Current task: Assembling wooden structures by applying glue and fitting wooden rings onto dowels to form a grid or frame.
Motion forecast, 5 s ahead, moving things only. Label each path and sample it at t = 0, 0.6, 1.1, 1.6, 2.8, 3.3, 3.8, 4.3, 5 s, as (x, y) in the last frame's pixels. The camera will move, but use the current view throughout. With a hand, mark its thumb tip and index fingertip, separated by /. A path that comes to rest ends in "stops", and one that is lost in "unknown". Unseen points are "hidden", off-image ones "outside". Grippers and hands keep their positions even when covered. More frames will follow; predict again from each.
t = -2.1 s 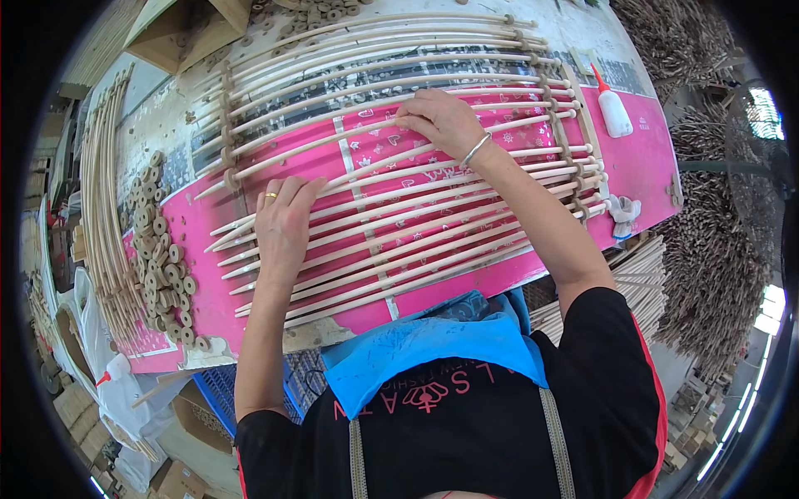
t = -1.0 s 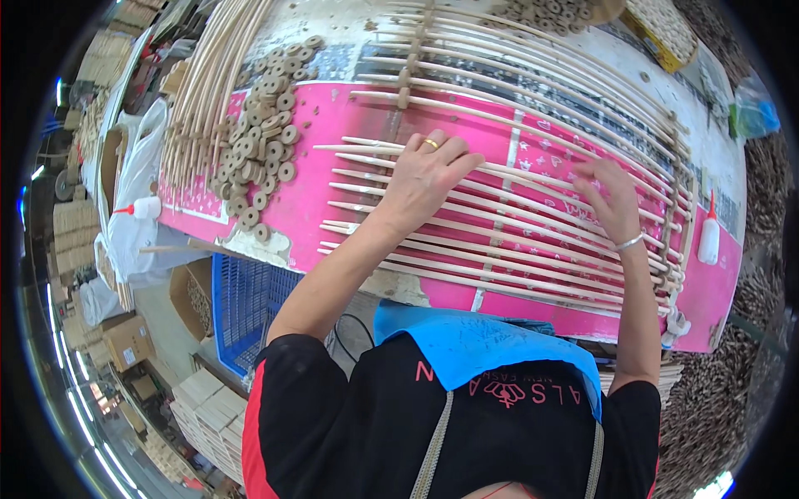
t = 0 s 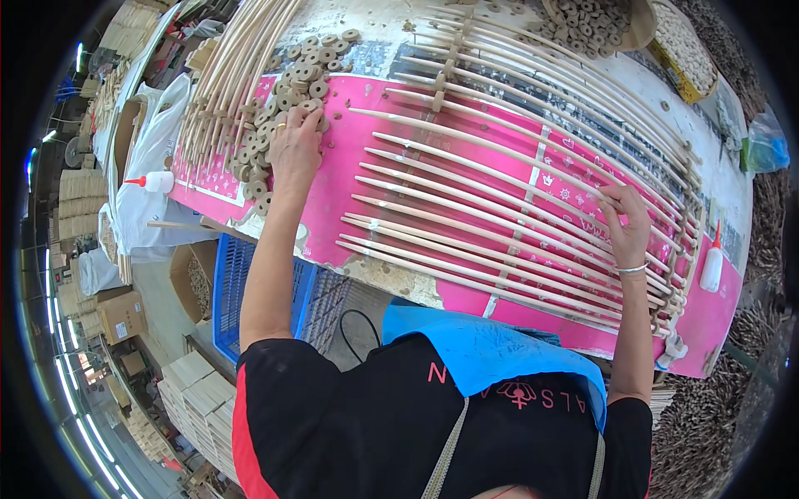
long pointed wooden dowel: (524, 157) (525, 159) (527, 159) (520, 158) (537, 168) (532, 160) (533, 161) (531, 163) (551, 114)
small brown wooden ring: (307, 111) (334, 115) (344, 111) (377, 116) (365, 114) (412, 117) (412, 122) (416, 125) (465, 72)
left hand: (316, 135)/(319, 111) (331, 114)/(335, 107) (328, 109)/(346, 101) (370, 111)/(380, 110) (375, 113)/(383, 109) (376, 114)/(378, 122) (418, 135)/(424, 110) (420, 134)/(425, 110) (351, 109)/(338, 86)
right hand: (603, 201)/(605, 192) (605, 201)/(607, 192) (605, 201)/(606, 193) (603, 199)/(606, 191) (596, 196)/(600, 192) (602, 199)/(605, 192) (604, 196)/(606, 192) (603, 199)/(606, 188) (634, 168)/(635, 161)

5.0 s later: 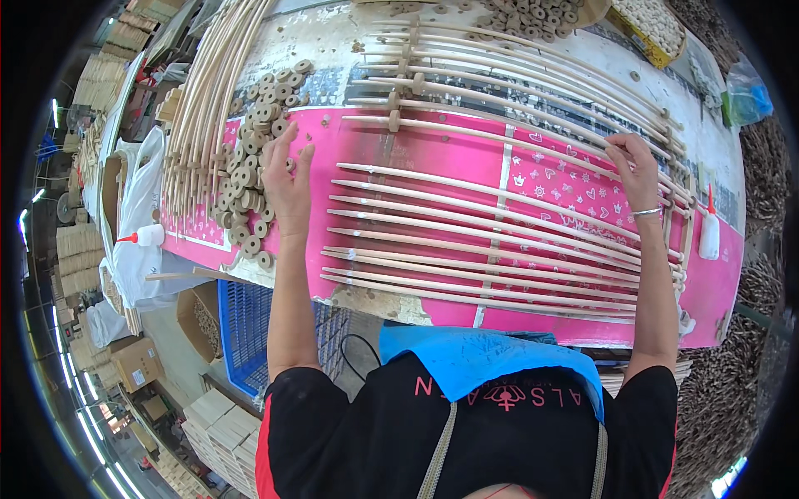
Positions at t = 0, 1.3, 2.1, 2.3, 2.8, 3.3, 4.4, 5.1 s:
long pointed wooden dowel: (502, 193) (507, 185) (507, 171) (506, 168) (519, 167) (508, 160) (511, 141) (512, 92)
small brown wooden ring: hidden (312, 132) (358, 141) (363, 141) (340, 144) (372, 142) (376, 119) (431, 61)
left hand: (311, 144)/(296, 123) (313, 139)/(314, 128) (347, 142)/(319, 120) (356, 143)/(321, 118) (352, 143)/(326, 114) (367, 156)/(364, 123) (346, 137)/(321, 102) (285, 118)/(273, 95)
right hand: (611, 149)/(611, 141) (559, 208)/(563, 200) (560, 200)/(563, 190) (564, 195)/(567, 189) (552, 179)/(558, 174) (559, 178)/(561, 173) (586, 169)/(588, 162) (593, 110)/(595, 105)

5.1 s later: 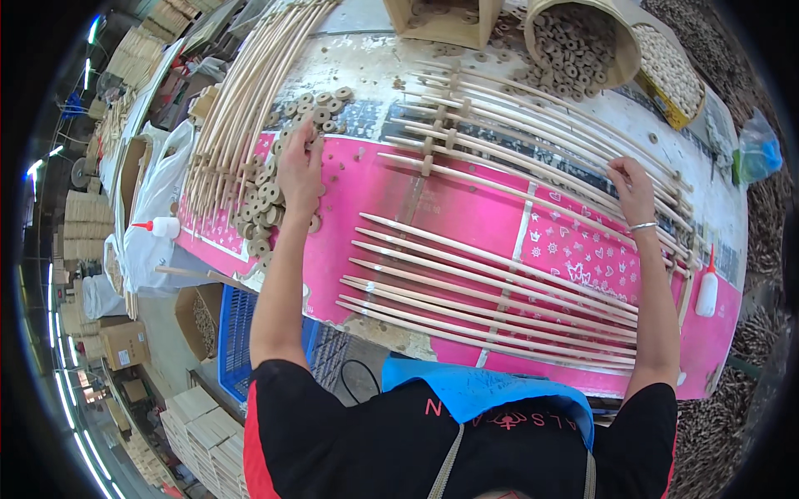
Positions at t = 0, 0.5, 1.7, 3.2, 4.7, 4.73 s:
long pointed wooden dowel: (514, 277) (514, 277) (513, 263) (518, 242) (517, 251) (518, 251)
small brown wooden ring: hidden hidden (331, 195) (381, 190) (398, 213) (398, 214)
left hand: (321, 142)/(312, 117) (345, 96)/(345, 86) (322, 210)/(327, 195) (375, 200)/(365, 175) (398, 231)/(400, 209) (397, 231)/(400, 209)
right hand: (610, 171)/(613, 166) (609, 178)/(611, 167) (565, 290)/(571, 285) (567, 268)/(571, 259) (560, 269)/(566, 260) (560, 270)/(567, 261)

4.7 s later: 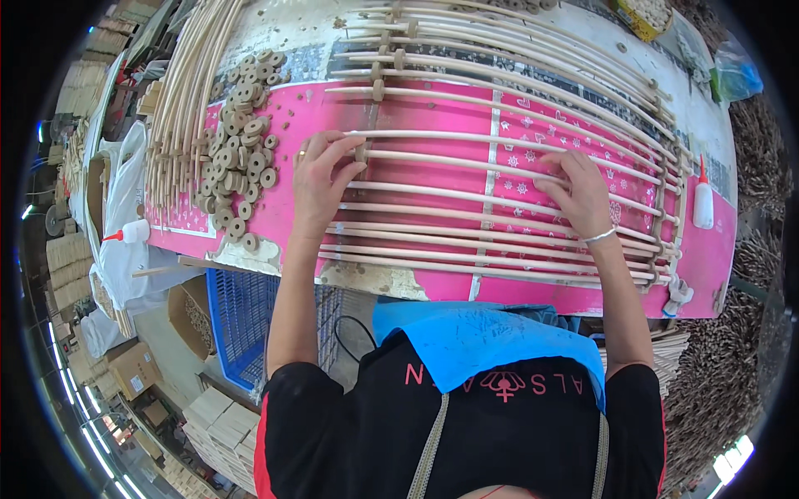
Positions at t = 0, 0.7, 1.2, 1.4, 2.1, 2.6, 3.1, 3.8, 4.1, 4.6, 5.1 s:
long pointed wooden dowel: (493, 166) (505, 56) (502, 55) (500, 58) (500, 58) (500, 58) (500, 58) (500, 58) hidden hidden hidden
small brown wooden ring: (361, 153) (407, 34) (409, 42) (408, 41) (408, 41) (408, 41) (408, 41) (408, 41) (408, 41) (408, 41) hidden
small brown wooden ring: hidden hidden hidden hidden (274, 119) (300, 121) (327, 122) (339, 124) (348, 121) (362, 115) (342, 119)
left hand: (359, 166)/(357, 142) (316, 134)/(296, 108) (270, 139)/(258, 118) (259, 143)/(249, 121) (262, 126)/(260, 117) (288, 127)/(288, 119) (323, 133)/(314, 115) (340, 138)/(332, 114) (351, 134)/(344, 110) (365, 126)/(361, 101) (361, 127)/(360, 101)
right hand: (543, 181)/(549, 170) (590, 93)/(589, 85) (580, 92)/(581, 85) (569, 125)/(571, 111) (552, 155)/(552, 146) (540, 167)/(540, 157) (538, 171)/(543, 161) (545, 165)/(549, 157) (543, 158)/(546, 155) (540, 154)/(545, 145) (534, 146)/(539, 137)

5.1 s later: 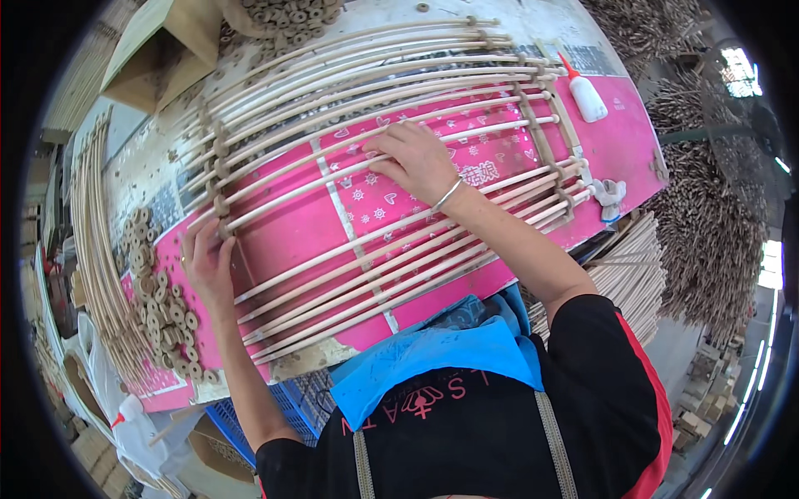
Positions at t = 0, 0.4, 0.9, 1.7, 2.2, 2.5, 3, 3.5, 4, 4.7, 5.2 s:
long pointed wooden dowel: (356, 167) (355, 164) (339, 170) (307, 99) (307, 96) (306, 99) (299, 101) (299, 101) hidden hidden hidden
long pointed wooden dowel: (378, 233) (378, 233) (378, 233) (378, 233) (378, 233) (378, 233) (370, 230) (360, 220) (352, 222) (347, 216) (350, 214)
small brown wooden ring: (225, 230) (223, 231) (237, 222) (225, 142) (238, 153) (237, 156) (224, 165) (224, 165) hidden hidden hidden
small brown wooden ring: hidden hidden hidden hidden hidden hidden (162, 283) (207, 284) (209, 287) (229, 268) (239, 261)
left hand: (231, 240)/(216, 221) (229, 241)/(215, 222) (235, 237)/(220, 221) (204, 259)/(174, 249) (171, 300)/(151, 293) (170, 291)/(155, 281) (165, 284)/(162, 283) (202, 293)/(201, 289) (207, 294)/(204, 289) (233, 281)/(215, 261) (241, 273)/(228, 256)
right hand: (374, 163)/(376, 152) (379, 160)/(382, 150) (386, 155)/(387, 147) (409, 73)/(406, 66) (419, 64)/(417, 59) (420, 63)/(414, 58) (408, 221)/(406, 211) (404, 212)/(405, 205) (405, 204)/(405, 200) (404, 206)/(404, 195) (400, 203)/(399, 193)

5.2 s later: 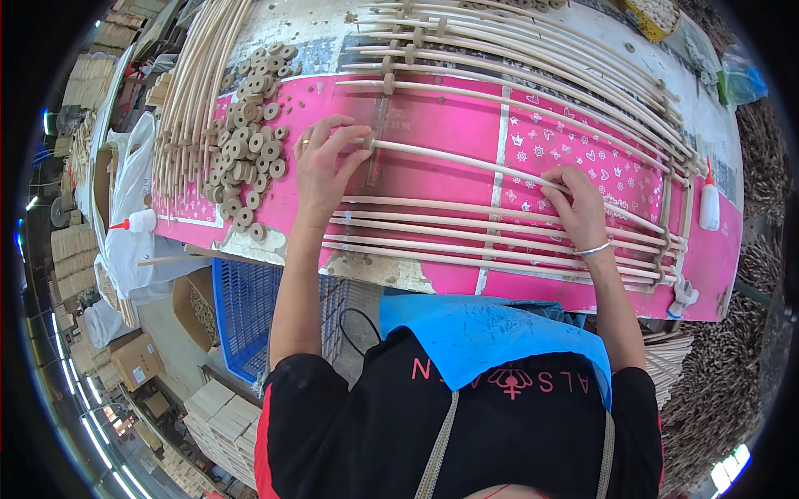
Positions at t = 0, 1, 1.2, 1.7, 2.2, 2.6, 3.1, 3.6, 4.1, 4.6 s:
long pointed wooden dowel: (499, 168) (537, 159) (521, 151) (504, 138) (504, 121) (509, 102) stops
long pointed wooden dowel: (494, 211) (494, 211) (494, 211) (494, 211) (494, 211) (494, 211) (498, 211) (496, 193) (495, 174) (494, 165)
small brown wooden ring: (368, 142) (362, 122) (364, 124) (375, 121) (378, 106) (389, 84) stops
small brown wooden ring: hidden hidden hidden hidden hidden hidden (278, 165) (274, 162) (309, 153) (336, 144)
left hand: (365, 153)/(364, 131) (441, 212)/(454, 196) (407, 176)/(412, 145) (376, 135)/(376, 107) (382, 119)/(383, 91) (310, 140)/(301, 113) (283, 167)/(273, 149) (279, 166)/(271, 157) (308, 155)/(304, 144) (337, 152)/(332, 131)
right hand: (546, 187)/(549, 179) (540, 161)/(540, 154) (546, 161)/(546, 155) (554, 155)/(554, 149) (553, 139)/(557, 133) (553, 176)/(556, 165) (532, 219)/(537, 210) (538, 204)/(538, 200) (543, 187)/(540, 182) (538, 186)/(541, 175)

